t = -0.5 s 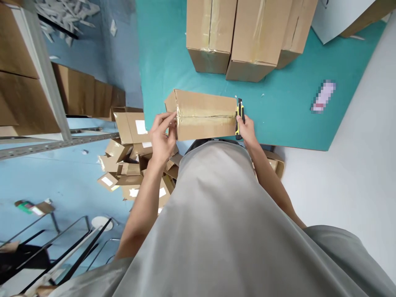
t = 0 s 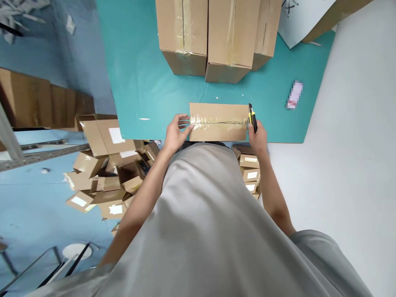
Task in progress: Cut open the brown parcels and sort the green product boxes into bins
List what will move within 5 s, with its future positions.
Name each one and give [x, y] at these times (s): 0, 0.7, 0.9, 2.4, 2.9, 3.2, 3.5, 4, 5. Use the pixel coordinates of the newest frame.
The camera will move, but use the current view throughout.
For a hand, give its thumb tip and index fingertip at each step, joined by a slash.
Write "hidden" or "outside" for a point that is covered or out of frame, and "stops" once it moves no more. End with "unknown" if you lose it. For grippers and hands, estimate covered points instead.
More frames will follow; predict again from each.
small brown cardboard parcel: [218, 122] [218, 124] [219, 123] [202, 123] [202, 116] [224, 115] [227, 117] stops
black and yellow utility knife: [215, 120] [203, 125] [203, 125] [268, 118] [239, 119] [261, 113] [259, 115] [219, 133] [210, 131]
left hand: [195, 124]/[190, 116] [194, 129]/[196, 117] [195, 129]/[196, 117] [176, 123]/[172, 115] [171, 125]/[168, 118] unknown

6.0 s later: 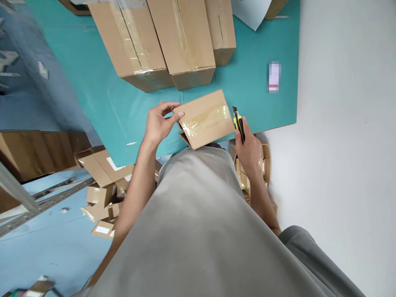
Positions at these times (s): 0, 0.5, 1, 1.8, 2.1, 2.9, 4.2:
small brown cardboard parcel: [204, 120] [204, 116] [204, 116] [205, 121] [208, 126] [209, 125] [172, 127]
black and yellow utility knife: [239, 125] [240, 119] [236, 120] [236, 127] [239, 134] [238, 129] [240, 120]
left hand: [186, 113]/[181, 104] [227, 131]/[233, 114] [225, 129]/[231, 113] [226, 131]/[231, 119] [227, 133]/[233, 123] [226, 131]/[233, 122] [134, 138]/[136, 131]
right hand: [237, 131]/[240, 116] [240, 124]/[240, 110] [235, 126]/[236, 109] [238, 136]/[240, 120] [239, 143]/[243, 127] [239, 137]/[243, 124] [208, 112]/[206, 118]

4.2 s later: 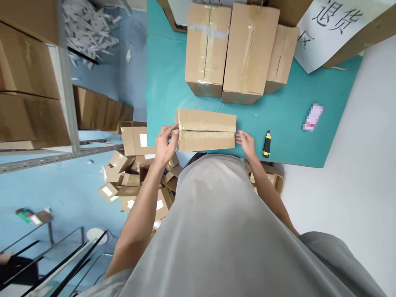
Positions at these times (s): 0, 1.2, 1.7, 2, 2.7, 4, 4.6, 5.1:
small brown cardboard parcel: [207, 130] [220, 130] [222, 128] [225, 124] [223, 127] [239, 137] [256, 133] [258, 134]
black and yellow utility knife: [267, 144] [267, 144] [267, 144] [267, 139] [253, 133] [273, 144] [279, 163] [279, 161]
left hand: [177, 130]/[179, 124] [198, 127]/[192, 127] [201, 121]/[194, 127] [205, 133]/[201, 120] [202, 144]/[202, 126] [245, 165]/[255, 144] [271, 166]/[287, 126] [275, 162]/[290, 130]
right hand: [240, 128]/[235, 132] [242, 133]/[244, 141] [245, 130]/[243, 138] [262, 144]/[269, 142] [246, 136]/[246, 135] [271, 143]/[272, 140] [271, 165]/[282, 153] [275, 168]/[285, 155]

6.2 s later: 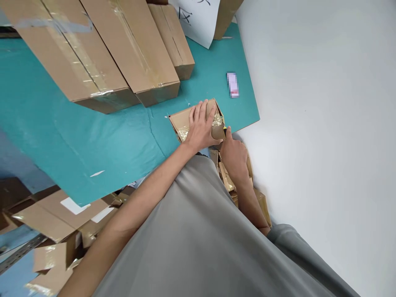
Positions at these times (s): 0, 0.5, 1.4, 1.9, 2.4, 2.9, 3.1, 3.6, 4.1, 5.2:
small brown cardboard parcel: [197, 122] [184, 122] [160, 133] [164, 142] [165, 146] [163, 140] [164, 138] [161, 145] [165, 143] [157, 139]
black and yellow utility knife: [225, 132] [215, 129] [199, 123] [204, 122] [200, 123] stops
left hand: [223, 137]/[216, 105] [203, 144]/[190, 104] [137, 152]/[126, 148] [149, 169]/[145, 166] [158, 165]/[155, 159] [166, 154]/[168, 147] [163, 150]/[162, 147] [147, 165]/[134, 143] [165, 154]/[159, 152] [138, 164]/[139, 133]

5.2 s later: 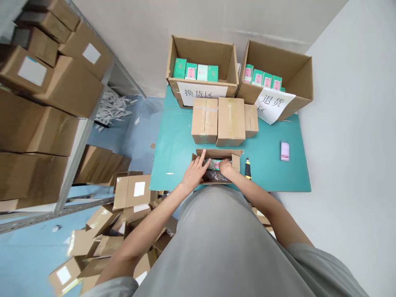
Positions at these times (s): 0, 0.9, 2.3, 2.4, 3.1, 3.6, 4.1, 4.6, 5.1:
green and pink product box: hidden [229, 151] [201, 130] [197, 128] [202, 106] [231, 106] [233, 106] [232, 103] [231, 100]
left hand: [199, 177]/[210, 159] [213, 169]/[205, 146] [177, 123]/[150, 86] [175, 112]/[144, 73] [202, 129]/[200, 117] [229, 131]/[211, 111] [222, 131]/[215, 120] [225, 132]/[214, 117] [226, 131]/[215, 117]

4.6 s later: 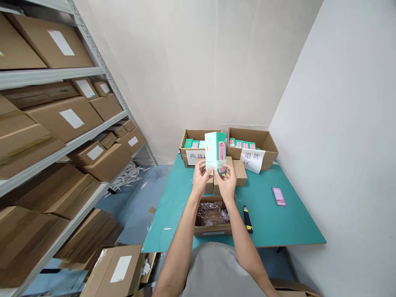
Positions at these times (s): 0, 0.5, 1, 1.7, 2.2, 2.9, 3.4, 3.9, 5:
green and pink product box: [216, 153] [216, 151] [224, 154] [222, 156] [214, 155] [215, 154] [212, 168] [218, 154] [270, 138]
left hand: [213, 166]/[207, 162] [214, 167]/[208, 162] [214, 171]/[211, 160] [216, 175]/[212, 162] [210, 170]/[205, 163] [209, 165]/[207, 163] [208, 163]/[205, 164] [212, 159]/[211, 158] [270, 145]/[265, 142]
right hand: [214, 171]/[221, 166] [222, 167]/[226, 164] [223, 167]/[229, 166] [219, 168]/[226, 164] [218, 166]/[221, 163] [216, 165]/[221, 157] [214, 166]/[216, 155] [223, 160]/[222, 162] [273, 143]/[272, 144]

